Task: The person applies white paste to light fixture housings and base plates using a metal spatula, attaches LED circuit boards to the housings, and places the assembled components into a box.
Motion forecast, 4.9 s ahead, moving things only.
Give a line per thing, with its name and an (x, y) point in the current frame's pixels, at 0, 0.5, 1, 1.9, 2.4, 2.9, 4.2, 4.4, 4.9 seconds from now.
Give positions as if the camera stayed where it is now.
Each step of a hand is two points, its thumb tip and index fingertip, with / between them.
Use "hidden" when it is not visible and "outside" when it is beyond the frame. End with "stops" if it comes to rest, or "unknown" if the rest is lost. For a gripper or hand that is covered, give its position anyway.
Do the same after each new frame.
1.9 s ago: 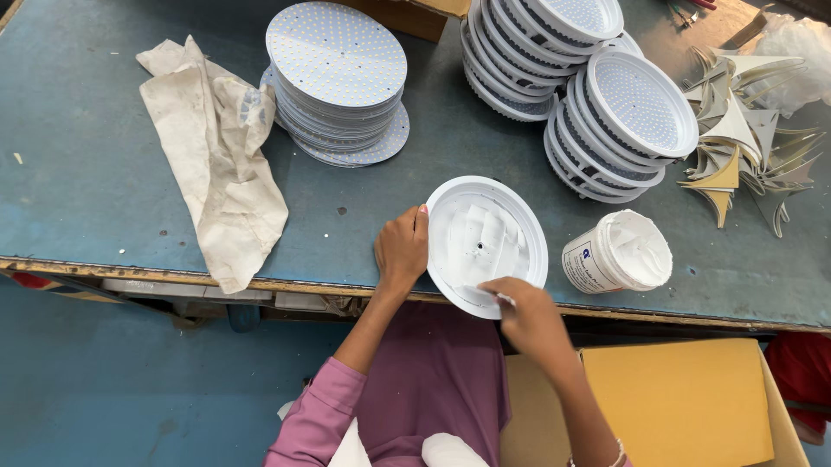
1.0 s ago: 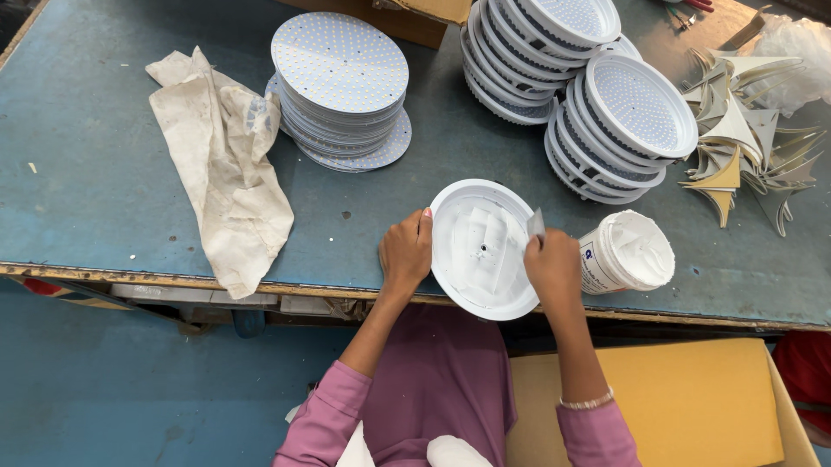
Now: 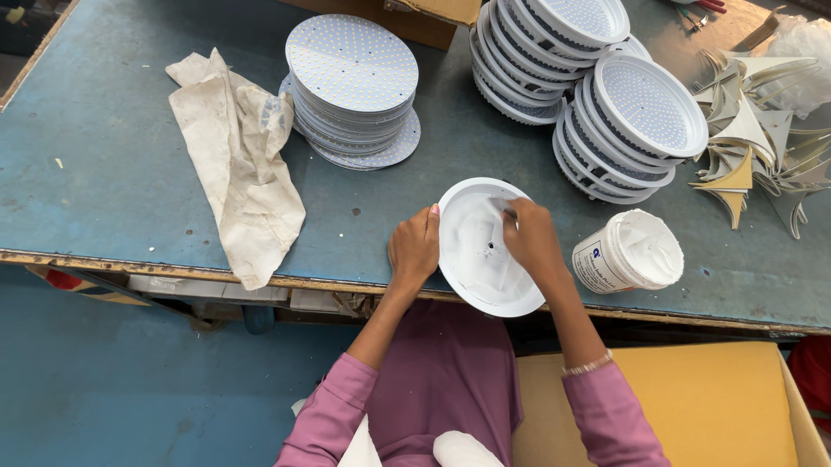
metal spatula: (508, 213) (455, 262) (538, 270) (506, 249) (687, 213) (634, 246) (650, 228) (539, 233) (512, 265)
right hand: (504, 218)/(498, 206) (485, 274)/(455, 260) (548, 277)/(534, 264) (509, 267)/(509, 260) (688, 223)/(683, 205) (641, 259)/(631, 235) (651, 230)/(654, 215) (552, 244)/(545, 227) (530, 285)/(512, 262)

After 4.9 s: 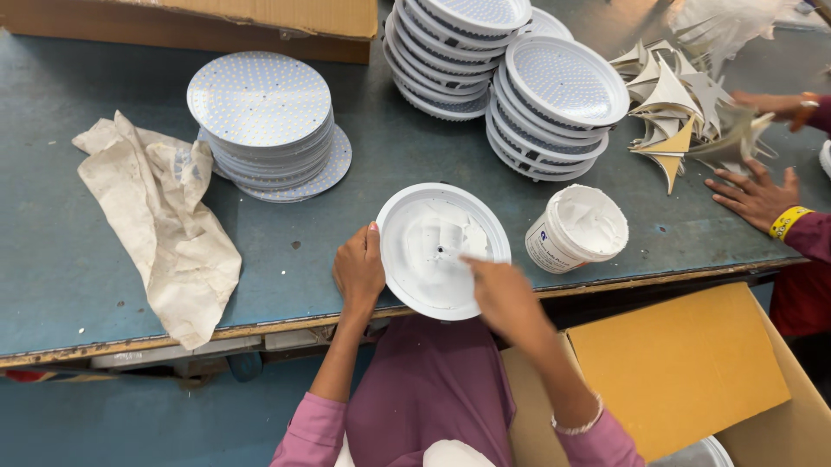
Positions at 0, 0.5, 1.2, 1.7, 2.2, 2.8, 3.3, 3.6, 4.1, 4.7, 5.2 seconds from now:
metal spatula: (465, 261) (463, 273) (448, 284) (421, 253) (400, 240) (469, 222) (468, 250) (454, 212) (457, 224) (498, 260) (586, 223)
right hand: (486, 277)/(466, 257) (484, 285)/(462, 274) (460, 286)/(443, 278) (438, 263)/(417, 251) (416, 250)/(396, 236) (481, 239)/(476, 225) (473, 257)/(466, 246) (464, 222)/(458, 207) (460, 227)/(453, 223) (512, 277)/(496, 256) (595, 231)/(583, 209)

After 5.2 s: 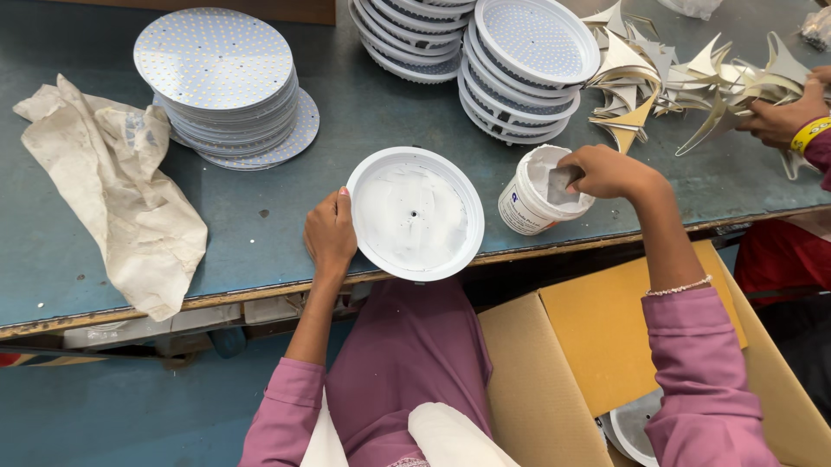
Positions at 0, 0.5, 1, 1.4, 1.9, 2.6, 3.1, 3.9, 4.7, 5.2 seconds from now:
metal spatula: (562, 183) (558, 176) (581, 147) (626, 138) (541, 104) (466, 169) (470, 175) (363, 294) (399, 303) (400, 297)
round white light housing: (414, 213) (414, 214) (437, 228) stops
round LED circuit board: (213, 58) (213, 58) (213, 58) (216, 44) (284, 122) (385, 238) (389, 252) (385, 253) (400, 267) (409, 267)
left hand: (342, 190)/(350, 209) (337, 187)/(342, 205) (189, 70)/(151, 59) (271, 91)/(235, 83) unknown
right hand: (570, 191)/(559, 169) (564, 187)/(563, 158) (580, 155)/(597, 130) (625, 143)/(650, 127) (541, 124)/(550, 99) (476, 180)/(465, 161) (478, 188)/(474, 173) (389, 315)/(356, 286) (415, 304)/(385, 280) (416, 299)/(387, 278)

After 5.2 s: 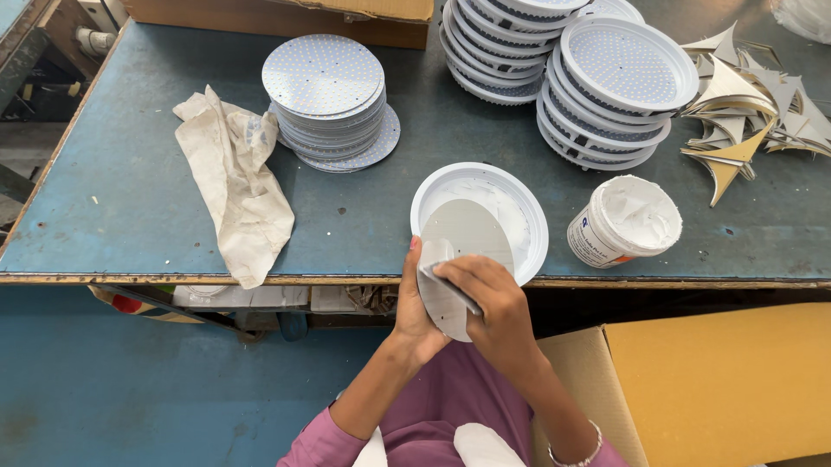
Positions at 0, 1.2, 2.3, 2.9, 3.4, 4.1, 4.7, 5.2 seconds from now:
metal spatula: (452, 289) (464, 328) (541, 279) (525, 235) (497, 274) (479, 276) (457, 301) (615, 302)
round LED circuit board: (465, 269) (457, 261) (479, 259) (515, 271) (506, 267) (471, 248) (475, 236) (458, 201)
left hand: (409, 243)/(464, 242) (396, 231)/(463, 227) (397, 239)/(464, 234) (469, 289)/(479, 238) (453, 287)/(476, 248) (397, 276)/(440, 244) (397, 267)/(442, 240) (364, 212)/(406, 180)
right hand: (467, 295)/(441, 269) (488, 325)/(464, 298) (528, 281)/(525, 262) (515, 234)/(517, 231) (490, 278)/(496, 263) (475, 275)/(475, 261) (466, 334)/(462, 289) (609, 304)/(604, 293)

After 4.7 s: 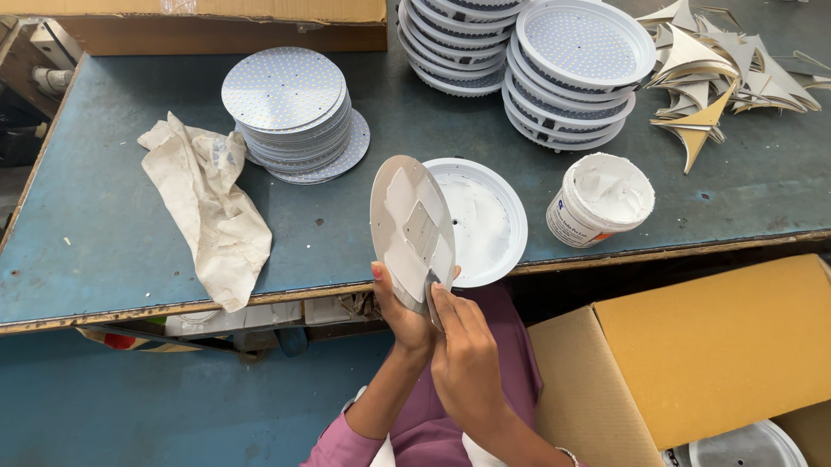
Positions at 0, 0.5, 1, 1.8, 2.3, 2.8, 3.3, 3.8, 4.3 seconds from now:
metal spatula: (434, 298) (589, 280) (683, 204) (689, 199) (686, 198) (678, 199) (680, 192) (717, 264) (548, 264)
round white light housing: (469, 221) (469, 221) (469, 221) (476, 205) (464, 159) (440, 141) (428, 145) stops
round LED circuit board: (413, 235) (389, 203) (461, 217) (477, 205) (466, 159) (441, 142) (429, 147) stops
left hand: (370, 271)/(416, 239) (330, 220)/(372, 183) (485, 280)/(479, 226) (461, 292)/(434, 237) (445, 231)/(419, 217) (441, 199)/(415, 180) (415, 208)/(382, 173) (442, 226)/(443, 219) (539, 287)/(531, 288)
right hand: (447, 329)/(438, 286) (583, 283)/(579, 272) (690, 208)/(695, 208) (687, 201)/(683, 196) (685, 200)/(679, 194) (678, 201)/(674, 202) (680, 195)/(686, 199) (715, 271)/(705, 257) (586, 289)/(568, 274)

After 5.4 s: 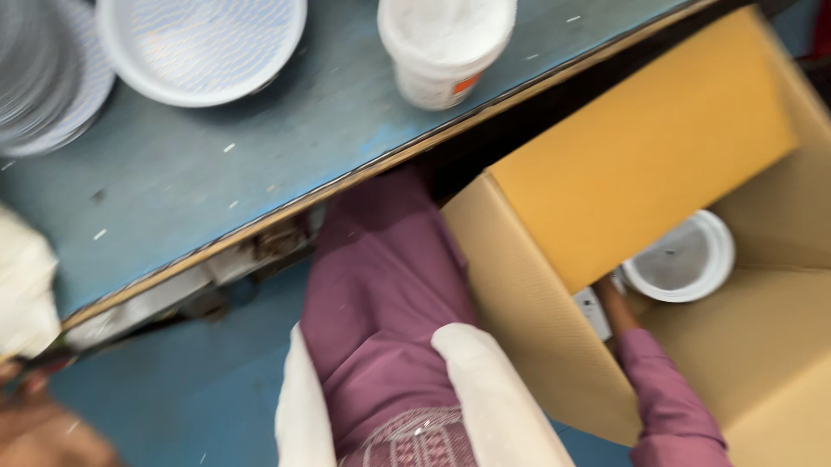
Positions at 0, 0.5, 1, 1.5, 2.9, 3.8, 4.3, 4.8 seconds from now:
metal spatula: hidden hidden hidden (226, 274) (85, 287) (107, 289) (52, 281) (21, 267)
round white light housing: (201, 29) (201, 29) (201, 29) (201, 29) (201, 29) (201, 29) (201, 29) (268, 44)
round LED circuit board: (201, 29) (201, 29) (201, 29) (201, 29) (201, 29) (201, 29) (201, 29) (130, 67)
round white light housing: hidden hidden (812, 312) (465, 270) (270, 246) (283, 247) (204, 220) (214, 225)
right hand: (564, 243)/(569, 234) (580, 256)/(582, 249) outside (550, 256)/(553, 229) (419, 221)/(373, 197) (386, 221)/(377, 200) (297, 188)/(303, 145) (268, 118)/(294, 98)

